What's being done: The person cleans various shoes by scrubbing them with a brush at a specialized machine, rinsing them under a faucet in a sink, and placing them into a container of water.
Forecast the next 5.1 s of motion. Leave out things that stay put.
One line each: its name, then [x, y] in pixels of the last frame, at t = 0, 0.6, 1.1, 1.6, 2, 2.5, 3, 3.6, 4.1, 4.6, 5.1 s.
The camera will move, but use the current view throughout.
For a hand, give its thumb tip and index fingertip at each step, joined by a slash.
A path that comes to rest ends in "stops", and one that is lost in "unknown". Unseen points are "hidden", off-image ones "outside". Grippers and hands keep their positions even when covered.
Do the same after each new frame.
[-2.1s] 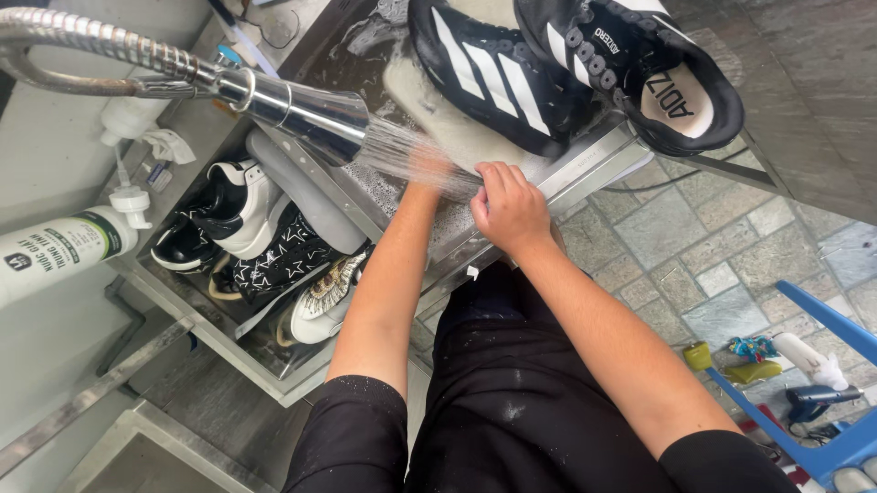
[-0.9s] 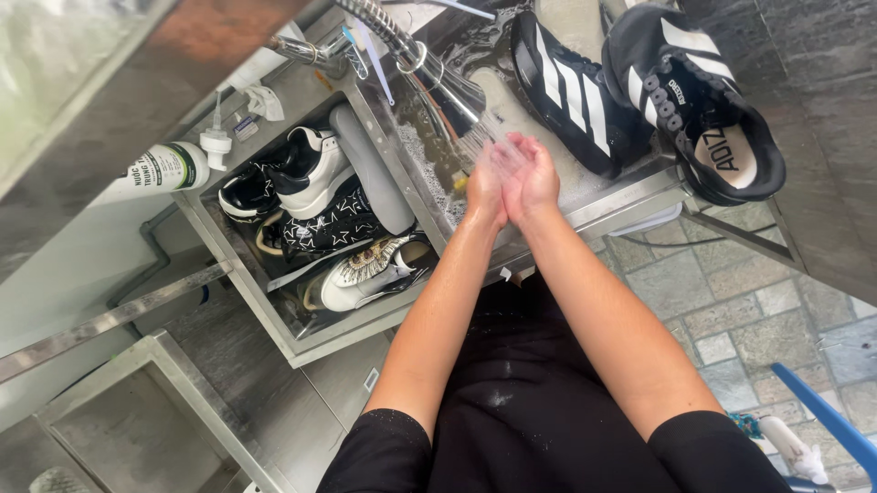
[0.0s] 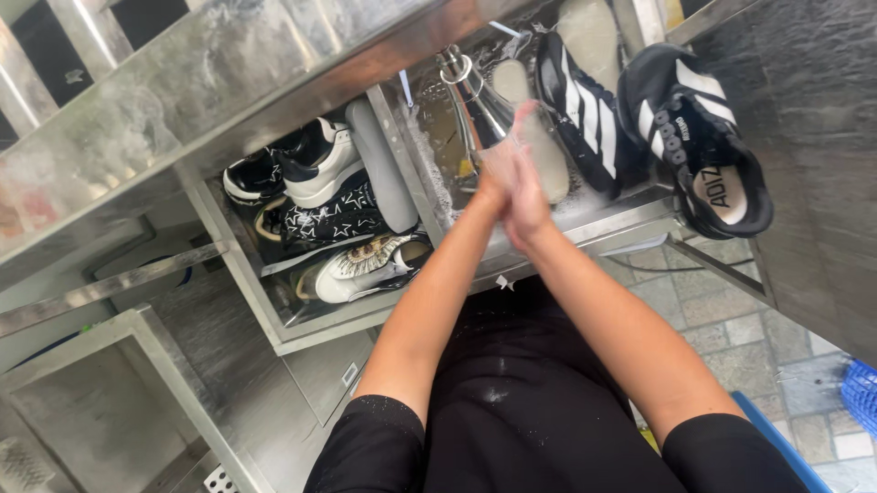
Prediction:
left hand: [514, 129]/[518, 109] [522, 150]/[517, 134] [498, 139]/[524, 130] [483, 144]/[504, 131] [490, 140]/[515, 127] [487, 131]/[508, 121] [492, 127]/[515, 119] [503, 117]/[515, 117] [365, 242]/[384, 241] [318, 276]/[300, 278] [309, 293]/[290, 283]
right hand: [529, 150]/[509, 131] [539, 131]/[510, 131] [510, 135]/[509, 143] [485, 169]/[494, 156] [484, 159]/[492, 150] [482, 164]/[492, 144] [488, 156]/[496, 144] [554, 119]/[543, 121] [535, 135]/[512, 148] [545, 168]/[528, 174] [545, 173]/[531, 176]

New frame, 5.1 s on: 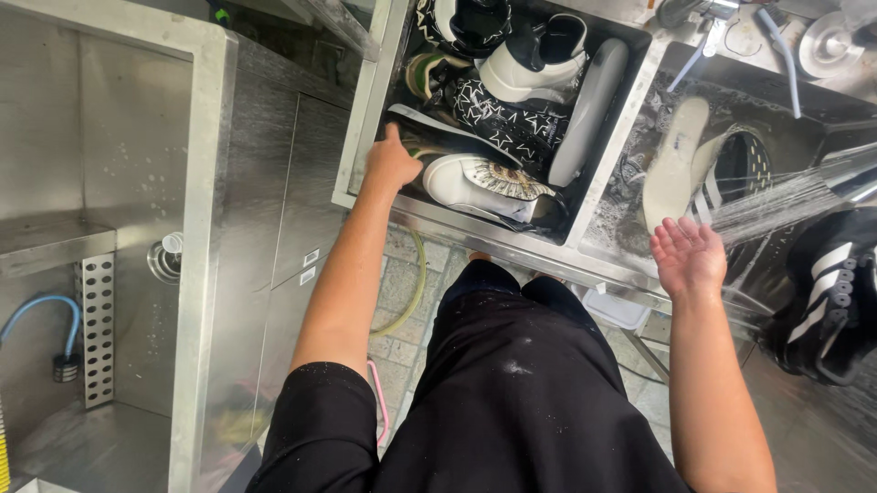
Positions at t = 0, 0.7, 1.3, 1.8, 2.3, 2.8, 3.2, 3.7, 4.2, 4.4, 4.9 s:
tan sneaker with green and red stripes: [417, 167] [411, 167] [412, 169] [419, 169] [418, 157] [404, 165] [415, 174] [513, 165] [611, 179] [637, 184] [701, 205]
white sneaker with patterned tongue: [491, 192] [491, 192] [491, 192] [491, 192] [490, 190] [490, 186] [493, 187] [525, 206] stops
left hand: [411, 163]/[393, 139] [420, 152]/[405, 143] [418, 162]/[407, 155] [435, 172]/[395, 152] [423, 163]/[357, 132] [397, 151]/[322, 130] [371, 168]/[339, 174] [427, 158]/[443, 138] [496, 153]/[520, 154] [519, 156]/[545, 169] [563, 170]/[571, 151]
right hand: [706, 226]/[679, 218] [706, 237]/[681, 230] [703, 233]/[676, 226] [666, 221]/[654, 215] [529, 224]/[537, 209] [506, 217]/[535, 195] [500, 185]/[497, 188] [594, 154]/[589, 148] [658, 214]/[695, 152] [643, 231]/[724, 155] [632, 236]/[782, 166]

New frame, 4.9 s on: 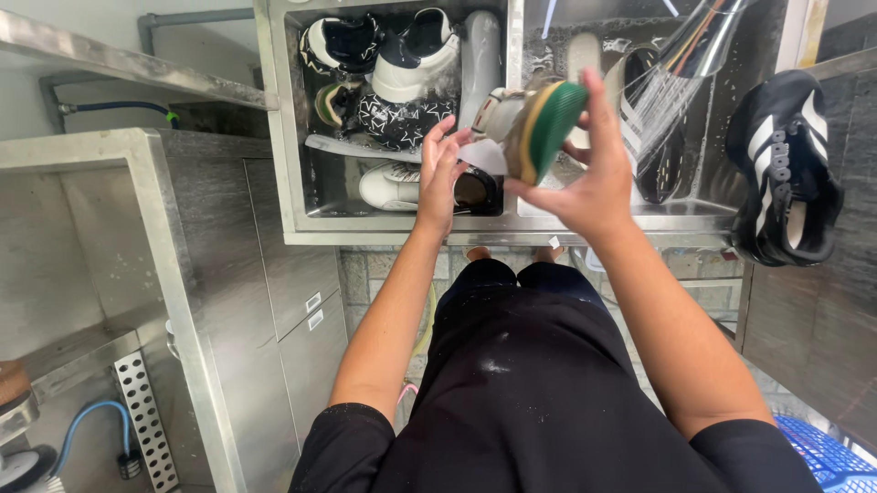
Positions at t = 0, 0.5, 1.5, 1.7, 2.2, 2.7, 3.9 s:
tan sneaker with green and red stripes: [528, 133] [523, 145] [550, 144] [508, 145] [521, 151] [493, 176] [513, 224]
left hand: [454, 145]/[463, 125] [475, 155]/[482, 143] [498, 169]/[493, 147] [477, 171]/[466, 158] [506, 192]/[479, 181] [478, 230]/[485, 228] [501, 277]/[487, 281]
right hand: [510, 183]/[593, 70] [508, 201]/[558, 97] [578, 167]/[625, 97] [618, 163]/[615, 140] [665, 84]/[651, 100] outside unknown

